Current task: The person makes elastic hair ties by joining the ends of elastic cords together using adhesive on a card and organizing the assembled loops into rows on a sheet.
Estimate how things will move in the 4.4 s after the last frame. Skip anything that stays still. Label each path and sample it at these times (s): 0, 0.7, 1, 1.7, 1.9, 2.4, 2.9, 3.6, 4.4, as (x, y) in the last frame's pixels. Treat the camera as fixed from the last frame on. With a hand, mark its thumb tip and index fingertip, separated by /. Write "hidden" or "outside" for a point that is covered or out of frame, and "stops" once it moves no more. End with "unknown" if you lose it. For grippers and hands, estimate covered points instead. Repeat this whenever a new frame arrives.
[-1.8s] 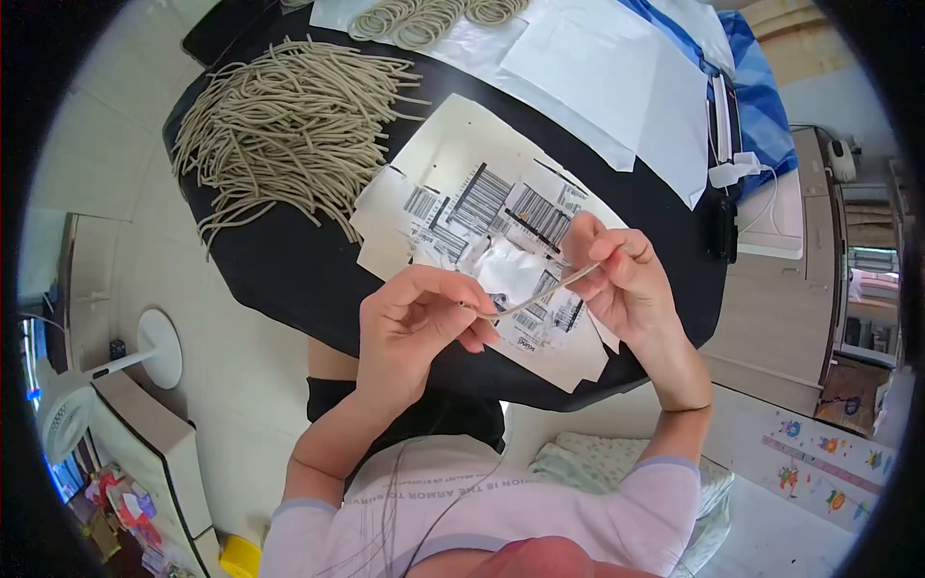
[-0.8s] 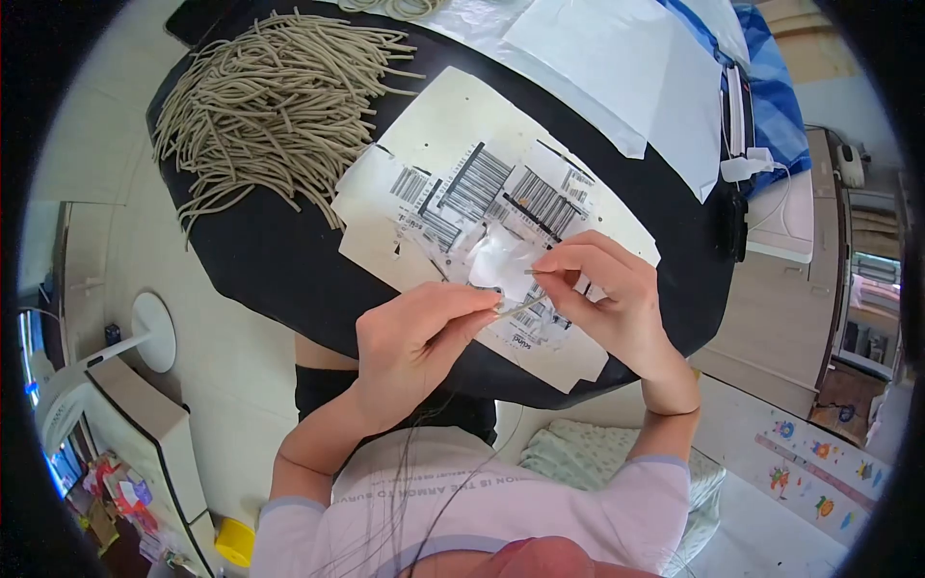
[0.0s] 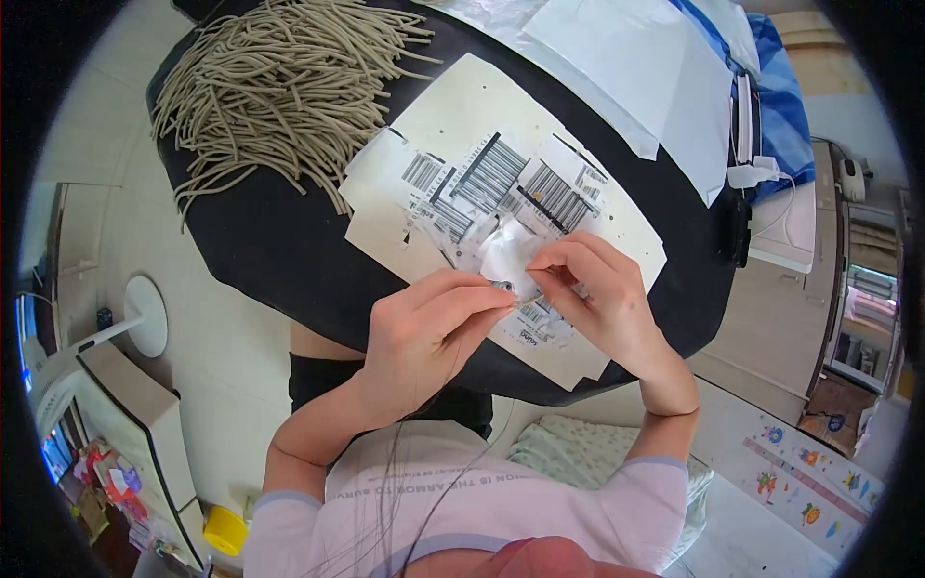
beige elastic cord: (533, 299) (533, 300) (541, 323) (537, 334) (536, 334) (528, 330) (529, 330) (459, 107) outside
left hand: (501, 311)/(506, 295) (497, 310)/(500, 292) (508, 316)/(514, 300) (505, 313)/(509, 301) (506, 313)/(509, 301) (501, 307)/(511, 294) (500, 314)/(502, 299) (339, 216)/(325, 163) (221, 190)/(210, 185)
right hand: (541, 277)/(545, 267) (546, 279)/(546, 265) (557, 293)/(545, 280) (550, 301)/(536, 287) (550, 300)/(536, 287) (547, 301)/(532, 280) (578, 303)/(582, 280) (508, 125)/(503, 113) outside

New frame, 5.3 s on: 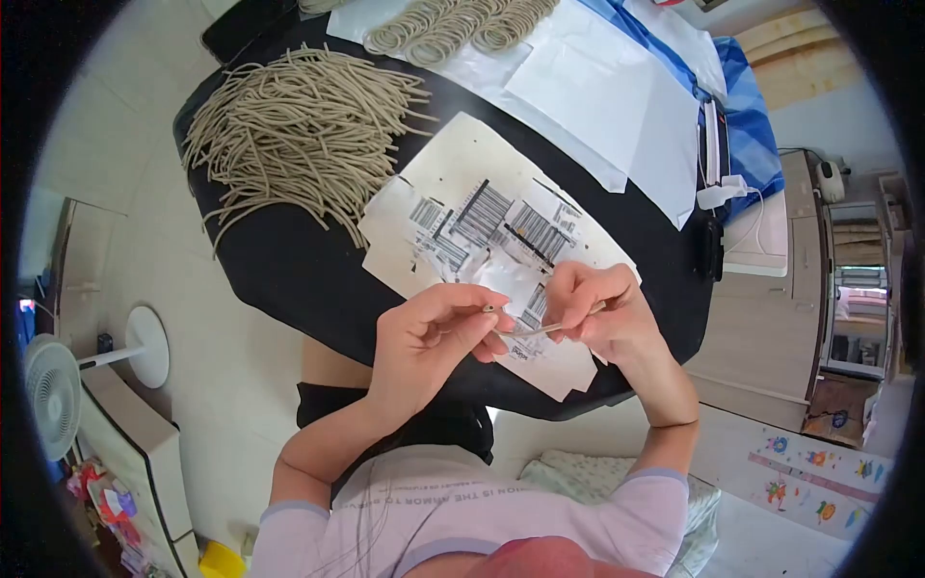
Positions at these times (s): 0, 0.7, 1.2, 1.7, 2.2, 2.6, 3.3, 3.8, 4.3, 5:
beige elastic cord: (538, 332) (525, 313) (521, 308) (518, 312) (522, 325) (517, 333) (514, 338) (513, 337) (508, 332) (494, 319)
left hand: (483, 320)/(496, 295) (497, 323)/(501, 306) (499, 324)/(503, 307) (498, 326)/(499, 312) (495, 322)/(496, 306) (493, 328)/(497, 313) (495, 327)/(496, 312) (492, 322)/(495, 307) (490, 317)/(496, 302) (475, 314)/(478, 305)
right hand: (574, 335)/(563, 317) (535, 297)/(538, 284) (529, 299)/(531, 284) (528, 305)/(528, 287) (532, 314)/(529, 293) (532, 318)/(517, 305) (532, 319)/(519, 311) (528, 319)/(516, 308) (531, 318)/(518, 309) (527, 301)/(524, 283)

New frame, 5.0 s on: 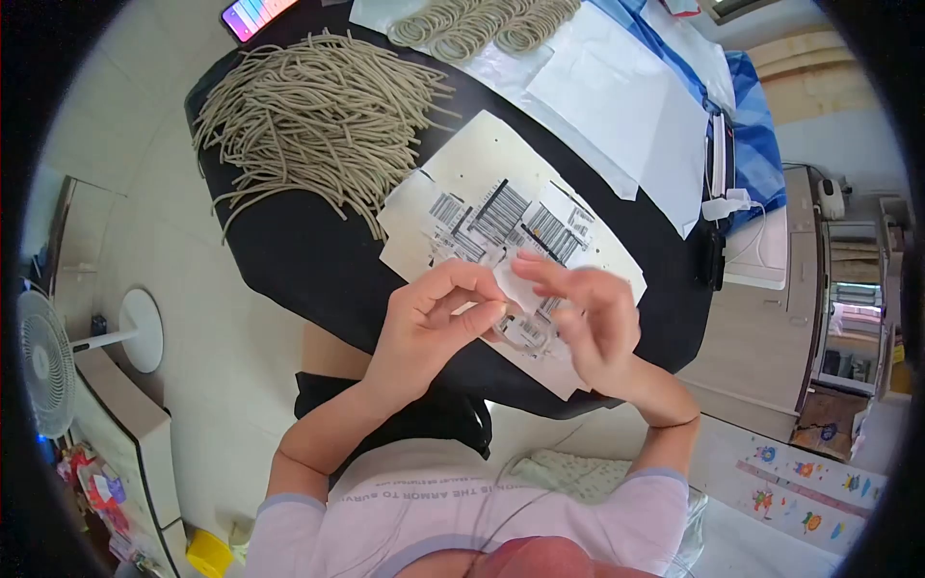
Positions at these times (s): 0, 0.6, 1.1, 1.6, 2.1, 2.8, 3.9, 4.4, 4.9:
beige elastic cord: (515, 318) (484, 163) (512, 42) (515, 44) (512, 43) (512, 43) (512, 43) hidden hidden
beige elastic cord: hidden hidden hidden (361, 228) (357, 229) (332, 237) (572, 308) (637, 262) (681, 207)
smartphone: (257, 13) (257, 13) (257, 13) (257, 13) (257, 13) (257, 13) (257, 13) outside (269, 1)
left hand: (497, 312)/(500, 303) (402, 216)/(412, 188) (322, 198)/(317, 172) (326, 208)/(316, 195) (326, 202)/(314, 192) (321, 200)/(313, 190) (349, 129)/(342, 74) (227, 1)/(239, 21) (224, 5)/(234, 16)
right hand: (547, 302)/(546, 284) (521, 156)/(513, 159) (530, 42)/(533, 45) (541, 49)/(545, 50) (528, 77)/(520, 69) (531, 76)/(523, 66) (668, 329)/(659, 314) (732, 246)/(701, 240) (759, 196)/(731, 193)

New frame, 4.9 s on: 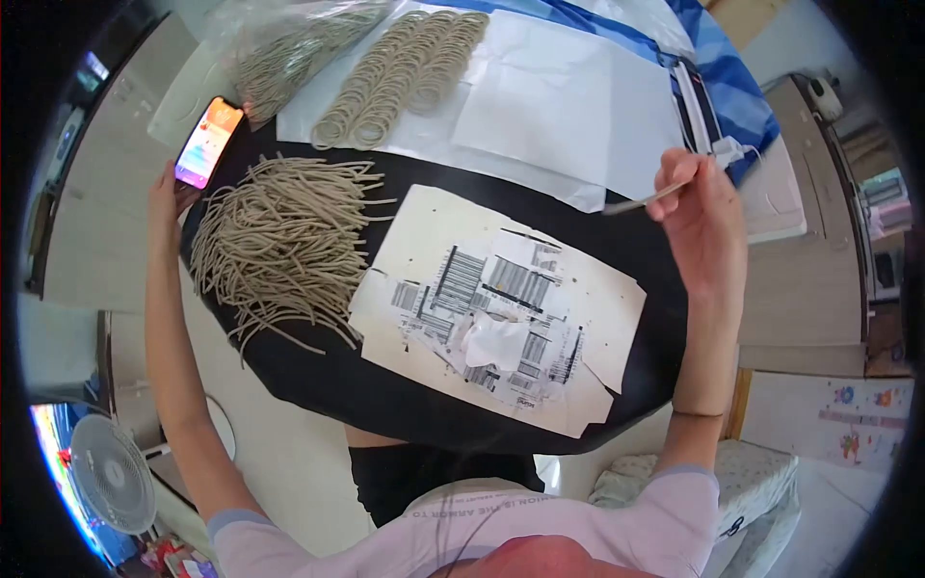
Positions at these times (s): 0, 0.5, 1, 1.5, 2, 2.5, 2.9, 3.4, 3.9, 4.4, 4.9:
beige elastic cord: (647, 199) (599, 251) stops
smartphone: (208, 143) (208, 141) (183, 154) (127, 280) hidden hidden hidden hidden (165, 176) (207, 139) (211, 132)
black plastic cover: (718, 228) (718, 228) (723, 228) (486, 359) (491, 447) (497, 439) (500, 454) (490, 453) (747, 148) (777, 166) (717, 212)
left hand: (171, 161)/(187, 164) (171, 157)/(193, 162) (150, 188)/(167, 179) (146, 343)/(151, 293) (204, 365)/(224, 305) (235, 320)/(303, 235) (222, 312)/(348, 213) (238, 321)/(343, 224) (125, 215)/(199, 169) (186, 126)/(211, 146) (186, 119)/(201, 141)
right hand: (716, 159)/(678, 172) (728, 173)/(743, 175) (712, 246)/(738, 236) (581, 445)/(543, 246) (646, 427)/(649, 138) (757, 279)/(772, 76) (811, 242)/(822, 90) (838, 225)/(840, 105) (837, 165)/(833, 92) (790, 186)/(792, 159) (710, 223)/(731, 212)

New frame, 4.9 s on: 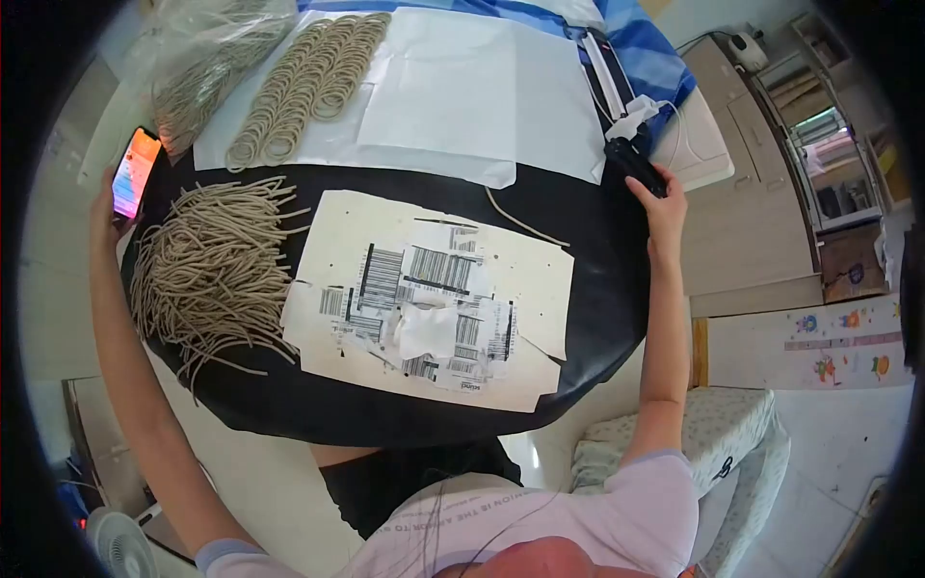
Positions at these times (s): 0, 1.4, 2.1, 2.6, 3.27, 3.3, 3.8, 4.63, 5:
beige elastic cord: (522, 225) (494, 413) (476, 380) (470, 363) (472, 361) (472, 362) (484, 341) (494, 340) (515, 357)
smartphone: (134, 173) (119, 208) (119, 208) (119, 208) (119, 208) (119, 208) (119, 208) hidden hidden
left hand: (111, 164)/(126, 184) (374, 417)/(427, 414) (387, 421)/(374, 402) (386, 402)/(378, 392) (391, 405)/(373, 393) (392, 405)/(373, 393) (423, 382)/(414, 375) (429, 389)/(423, 373) (448, 419)/(445, 413)
right hand: (631, 179)/(651, 166) (459, 439)/(438, 432) (480, 401)/(473, 398) (462, 376)/(442, 369) (459, 359)/(441, 344) (459, 359)/(440, 343) (449, 335)/(438, 327) stops

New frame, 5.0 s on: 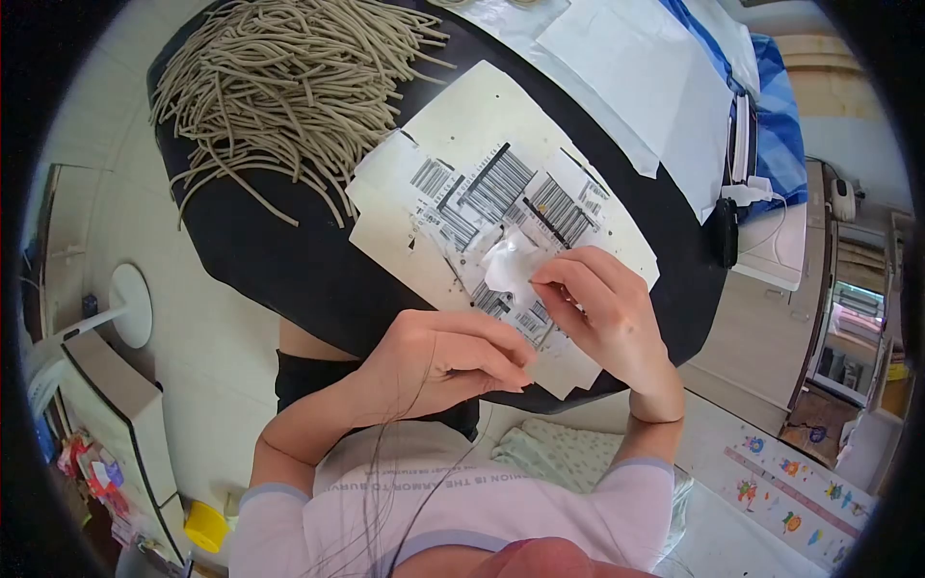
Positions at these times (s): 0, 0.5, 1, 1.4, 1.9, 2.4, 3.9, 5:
beige elastic cord: (546, 332) (545, 324) (541, 328) (540, 324) (533, 319) (517, 342) stops
left hand: (513, 381)/(519, 375) (516, 362)/(519, 349) (509, 365)/(520, 358) (504, 353)/(518, 338) (496, 329)/(504, 314) (489, 327)/(494, 309) stops
right hand: (548, 292)/(551, 281) (547, 290)/(550, 276) (545, 289)/(548, 278) (546, 291)/(548, 277) (554, 320)/(543, 304) (538, 323)/(531, 308) (537, 325)/(527, 313) (535, 329)/(526, 315)

